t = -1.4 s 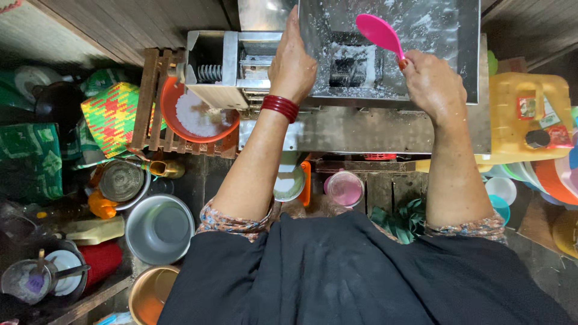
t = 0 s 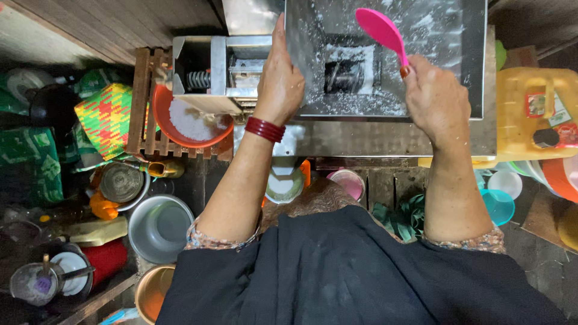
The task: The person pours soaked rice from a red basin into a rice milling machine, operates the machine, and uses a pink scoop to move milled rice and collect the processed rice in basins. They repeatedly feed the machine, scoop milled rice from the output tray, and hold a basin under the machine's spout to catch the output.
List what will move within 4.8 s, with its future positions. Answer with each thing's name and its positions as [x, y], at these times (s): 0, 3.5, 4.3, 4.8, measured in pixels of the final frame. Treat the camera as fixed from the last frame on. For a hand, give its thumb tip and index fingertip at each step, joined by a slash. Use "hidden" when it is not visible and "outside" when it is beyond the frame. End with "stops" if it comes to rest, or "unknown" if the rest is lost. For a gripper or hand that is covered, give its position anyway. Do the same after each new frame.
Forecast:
pink plastic scoop: [386, 36] [414, 31] [388, 27] [409, 47]
right hand: [407, 69]/[408, 66] [420, 40]/[424, 38] [404, 68]/[407, 64] [416, 53]/[418, 49]

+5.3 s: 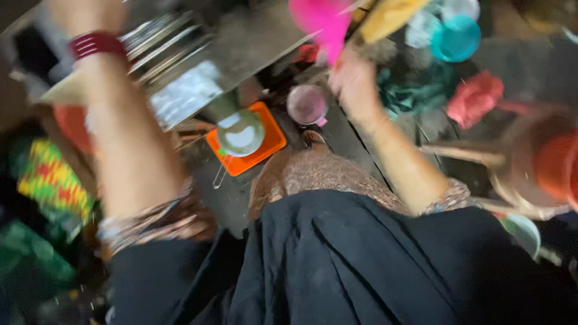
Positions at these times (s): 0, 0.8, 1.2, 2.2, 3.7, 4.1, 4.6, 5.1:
pink plastic scoop: [327, 25] [548, 218] [494, 198] [229, 174] hidden hidden [355, 224] [384, 213]
red basin full of white milled rice: [74, 128] [74, 128] [74, 128] [74, 128] [166, 177] [234, 180] [374, 167] [466, 156]
mostly empty red basin: hidden outside [532, 149] [196, 254] [108, 99] [112, 122] [108, 120] hidden
left hand: outside [276, 120]/[265, 108] [362, 134]/[356, 112] [231, 266]/[225, 257] [130, 132]/[119, 126] [135, 140]/[99, 159] [309, 153]/[306, 145] [389, 144]/[390, 149]
right hand: [344, 69]/[345, 70] [556, 191]/[546, 188] [469, 178]/[467, 180] [243, 186]/[252, 190] [237, 184]/[240, 187] [282, 206]/[283, 207] [362, 200]/[356, 202] [409, 188]/[406, 189]

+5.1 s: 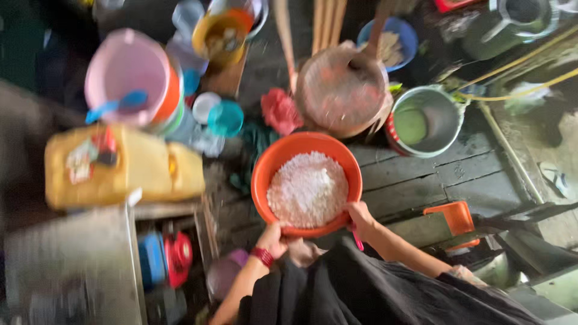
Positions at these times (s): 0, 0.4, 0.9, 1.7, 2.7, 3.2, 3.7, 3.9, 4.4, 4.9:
pink plastic scoop: [357, 237] [421, 157] [501, 49] [520, 30] [489, 55] [490, 70] [560, 10] [506, 2] [326, 93] [263, 179]
red basin full of white milled rice: [307, 184] [335, 135] [393, 101] [441, 46] [435, 43] [439, 44] [420, 68] [395, 83] [363, 148] [318, 242]
metal dipper pot with handle: [522, 11] [522, 11] [522, 11] [508, 12] [491, 21] [494, 15] [532, 2] hidden hidden hidden
left hand: [289, 215]/[295, 213] [308, 182]/[310, 182] [363, 150]/[363, 149] [405, 94]/[405, 96] [407, 96]/[407, 98] [413, 102]/[411, 101] [410, 129]/[406, 126] [396, 138]/[393, 137] [375, 187]/[369, 187] [343, 270]/[333, 276]
right hand: [338, 204]/[339, 206] [402, 163]/[393, 167] [484, 41]/[478, 52] [502, 38]/[499, 42] [497, 64]/[505, 63] [508, 61]/[507, 57] [546, 1]/[543, 3] [488, 19]/[488, 18] [336, 103]/[330, 108] [284, 184]/[280, 190]

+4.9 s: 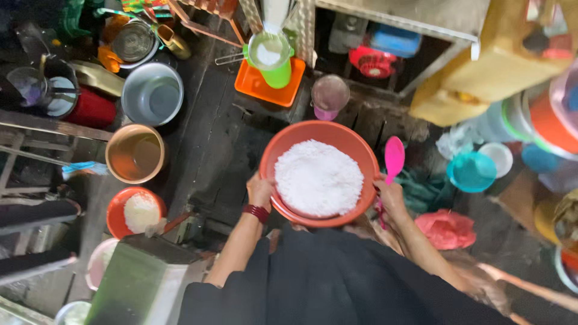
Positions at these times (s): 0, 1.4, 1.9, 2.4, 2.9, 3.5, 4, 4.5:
pink plastic scoop: [393, 164] outside outside outside outside outside outside outside
red basin full of white milled rice: [319, 173] outside outside outside outside outside outside outside
left hand: [274, 179]/[274, 167] outside outside outside outside outside outside outside
right hand: [376, 179]/[371, 173] outside outside outside outside outside outside outside

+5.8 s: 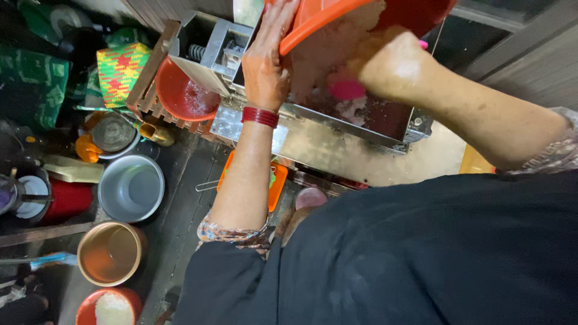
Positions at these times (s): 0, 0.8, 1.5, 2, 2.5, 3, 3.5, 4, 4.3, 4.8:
pink plastic scoop: [349, 88] [368, 68] [341, 94] [333, 96] [369, 66] [370, 68] [330, 95] [356, 84] [343, 105] [347, 76]
red basin full of white milled rice: [357, 36] [354, 39] [355, 35] [353, 40] [360, 38] [357, 40] [354, 39] [358, 34] [350, 40] [345, 39]
right hand: [369, 79]/[370, 76] [344, 93]/[349, 89] [348, 72]/[355, 70] [349, 76]/[353, 75] [345, 89]/[346, 83] [342, 92]/[348, 84] [335, 87]/[343, 82] [374, 67]/[375, 63] [366, 86]/[368, 85] [353, 56]/[356, 56]

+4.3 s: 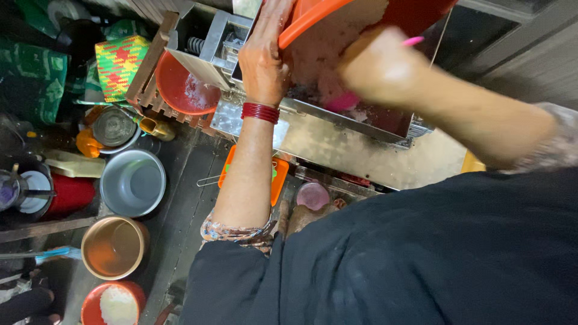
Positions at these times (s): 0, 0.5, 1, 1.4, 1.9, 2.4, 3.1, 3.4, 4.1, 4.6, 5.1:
pink plastic scoop: [345, 100] [349, 70] [353, 68] [371, 64] [327, 81] [353, 82] [359, 69] [350, 69] [388, 45] [354, 51] [348, 43]
red basin full of white milled rice: [352, 34] [347, 33] [354, 29] [360, 32] [356, 28] [358, 28] [358, 27] [353, 26] [354, 24] [353, 28] [356, 22]
left hand: [274, 50]/outside [275, 43]/outside [276, 45]/outside [279, 49]/outside [277, 51]/outside [276, 49]/outside [275, 50]/outside [273, 50]/outside [275, 50]/outside [276, 50]/outside [282, 56]/[310, 16]
right hand: [368, 80]/[370, 80] [354, 50]/[358, 50] [360, 49]/[365, 46] [343, 84]/[349, 80] [343, 67]/[347, 65] [377, 55]/[377, 52] [343, 91]/[347, 88] [355, 55]/[357, 52] [366, 70]/[368, 64] [369, 44]/[373, 44] [385, 58]/[407, 57]

